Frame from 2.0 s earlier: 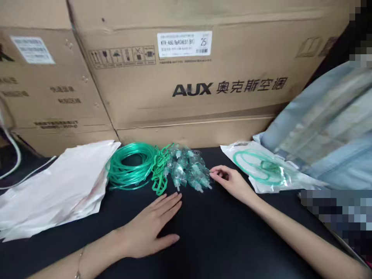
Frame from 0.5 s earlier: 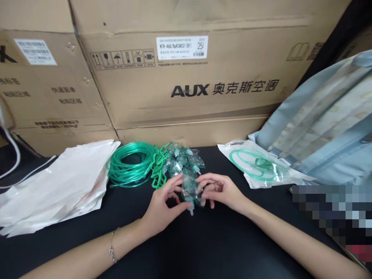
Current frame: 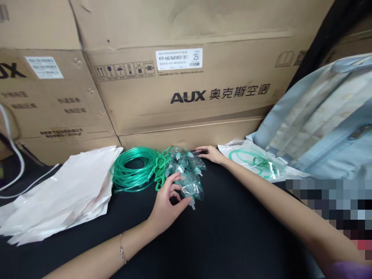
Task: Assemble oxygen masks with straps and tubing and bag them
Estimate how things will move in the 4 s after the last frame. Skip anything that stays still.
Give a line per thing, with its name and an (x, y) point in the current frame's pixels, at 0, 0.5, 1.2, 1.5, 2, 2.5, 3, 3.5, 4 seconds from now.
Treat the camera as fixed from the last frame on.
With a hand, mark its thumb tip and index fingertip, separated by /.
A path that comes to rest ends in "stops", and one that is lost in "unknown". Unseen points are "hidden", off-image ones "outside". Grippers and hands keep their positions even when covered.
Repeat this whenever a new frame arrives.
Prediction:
clear green oxygen mask: (189, 188) (189, 188) (192, 199) (197, 213) (193, 196) (192, 194) (191, 197) stops
silver metal nose clip: hidden (205, 157) (196, 189) (194, 189) (190, 190) (189, 191) (190, 193) (189, 193) (189, 191)
left hand: (189, 197)/(180, 174) (188, 197)/(180, 174) (192, 204)/(193, 190) (196, 210)/(195, 200) (184, 194)/(181, 198) (187, 193)/(187, 196) (187, 195)/(188, 198) (184, 190)/(183, 197) (186, 190)/(184, 197)
right hand: (196, 152)/(194, 148) (204, 156)/(202, 158) (197, 192)/(196, 198) (192, 202)/(198, 212) (197, 197)/(194, 178) (194, 193)/(190, 191) (191, 192)/(190, 196) (190, 198)/(187, 193) (192, 196)/(189, 195)

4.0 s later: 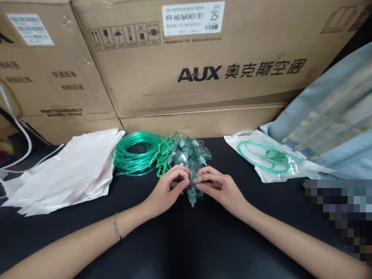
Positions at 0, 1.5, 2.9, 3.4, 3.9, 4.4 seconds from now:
clear green oxygen mask: (194, 188) (199, 196) (199, 201) (199, 198) (199, 198) (206, 187)
silver metal nose clip: (194, 181) (195, 184) (193, 192) (195, 190) (196, 191) (198, 172)
left hand: (190, 180)/(188, 186) (194, 185)/(188, 188) (191, 194)/(184, 185) (193, 191)/(179, 186) (196, 191)/(178, 185) (191, 171)/(184, 168)
right hand: (196, 187)/(193, 185) (195, 189)/(193, 190) (192, 195)/(195, 198) (194, 195)/(195, 196) (194, 195)/(197, 196) (207, 180)/(208, 184)

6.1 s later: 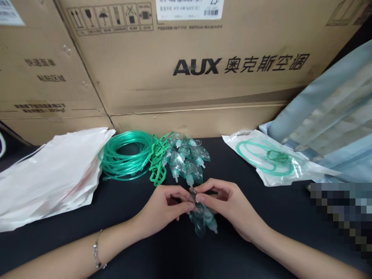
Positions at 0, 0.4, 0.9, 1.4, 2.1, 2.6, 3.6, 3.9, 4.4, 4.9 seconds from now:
clear green oxygen mask: (202, 214) (201, 220) (200, 219) (199, 216) (186, 211) (186, 223) stops
silver metal nose clip: (194, 195) (192, 201) (193, 198) (193, 199) (199, 211) (194, 213) (193, 211) stops
left hand: (195, 206)/(193, 206) (196, 207)/(197, 209) (194, 203)/(199, 205) (193, 201)/(193, 205) (198, 223)/(193, 193) (191, 211)/(192, 208) (193, 208)/(196, 209) (194, 206)/(198, 210) (195, 207)/(198, 207) (194, 205)/(196, 212)
right hand: (193, 201)/(195, 195) (190, 206)/(195, 197) (191, 207)/(193, 197) (194, 210)/(190, 198) (200, 224)/(218, 222) (200, 228)/(203, 219) (191, 221)/(201, 225) (189, 218)/(202, 225) (190, 216)/(202, 223) (191, 214)/(208, 223)

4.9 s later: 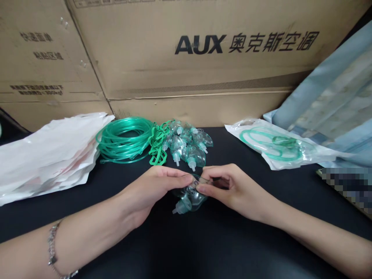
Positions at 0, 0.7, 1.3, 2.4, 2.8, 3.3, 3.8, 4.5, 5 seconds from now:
clear green oxygen mask: (190, 195) (188, 203) (189, 207) (191, 208) (191, 204) (188, 193) (197, 192) (198, 197) (200, 198)
silver metal nose clip: (196, 183) (196, 190) (194, 189) (195, 190) (193, 189) (195, 179) (199, 181) (196, 180) (202, 185)
left hand: (198, 177)/(199, 186) (196, 189)/(197, 195) (195, 189)/(200, 198) (197, 187)/(200, 197) (196, 190)/(202, 196) (192, 175)/(196, 184) (200, 180)/(203, 177) (200, 180)/(203, 182) (199, 177)/(208, 175)
right hand: (194, 186)/(212, 195) (194, 196)/(203, 202) (190, 197)/(207, 204) (191, 197)/(206, 205) (191, 192)/(202, 197) (199, 180)/(198, 171) (196, 191)/(194, 165) (201, 186)/(195, 176) (206, 186)/(198, 189)

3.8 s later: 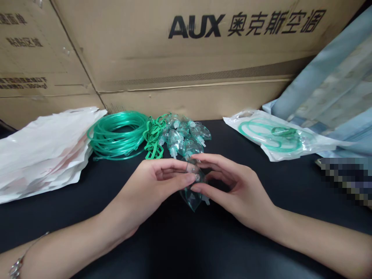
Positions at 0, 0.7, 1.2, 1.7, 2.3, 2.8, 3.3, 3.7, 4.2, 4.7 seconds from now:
clear green oxygen mask: (195, 188) (196, 193) (197, 194) (189, 179) (197, 181) (202, 189) (194, 181) (195, 183) (193, 183) (198, 179)
silver metal nose clip: (196, 177) (194, 176) (199, 180) (200, 175) (200, 170) (198, 169) (175, 157) (178, 170) (188, 169) (198, 179)
left hand: (198, 175)/(201, 172) (198, 175)/(201, 177) (197, 172)/(206, 170) (190, 166)/(192, 164) (196, 168)/(197, 170) (198, 179)/(198, 182) (178, 157)/(173, 156) (187, 170)/(188, 170) (194, 169)/(199, 169) (194, 175)/(202, 168)
right hand: (194, 186)/(191, 160) (198, 182)/(192, 171) (204, 181)/(195, 185) unknown

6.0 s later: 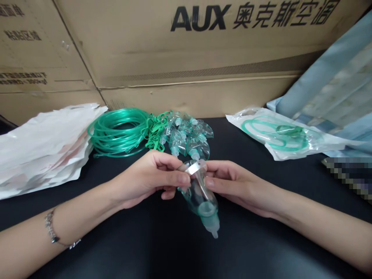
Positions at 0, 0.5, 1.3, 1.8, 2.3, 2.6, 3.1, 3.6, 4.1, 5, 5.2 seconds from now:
clear green oxygen mask: (199, 194) (200, 198) (199, 191) (201, 198) (190, 188) (191, 189) (192, 189) (191, 186) (193, 189) (208, 198) (208, 198)
silver metal nose clip: (194, 167) (205, 187) (193, 173) (200, 186) (191, 177) (192, 179) (194, 178) (194, 175) (195, 171) (205, 173) (206, 176)
left hand: (197, 179)/(189, 186) (199, 192)/(187, 197) (192, 189)/(185, 193) (196, 196)/(178, 188) (189, 185)/(169, 180) (189, 186)/(168, 181) (194, 185)/(187, 182) (195, 183)/(191, 182) (201, 182)/(193, 180) (206, 187)/(202, 185) (206, 188)/(204, 182)
right hand: (201, 183)/(202, 190) (193, 198)/(202, 200) (193, 191)/(198, 193) (187, 203)/(204, 203) (196, 184)/(192, 191) (193, 184)/(189, 188) (193, 188)/(192, 192) (195, 181)/(194, 189) (195, 177)/(195, 182) (210, 173)/(205, 181) (212, 171)/(208, 178)

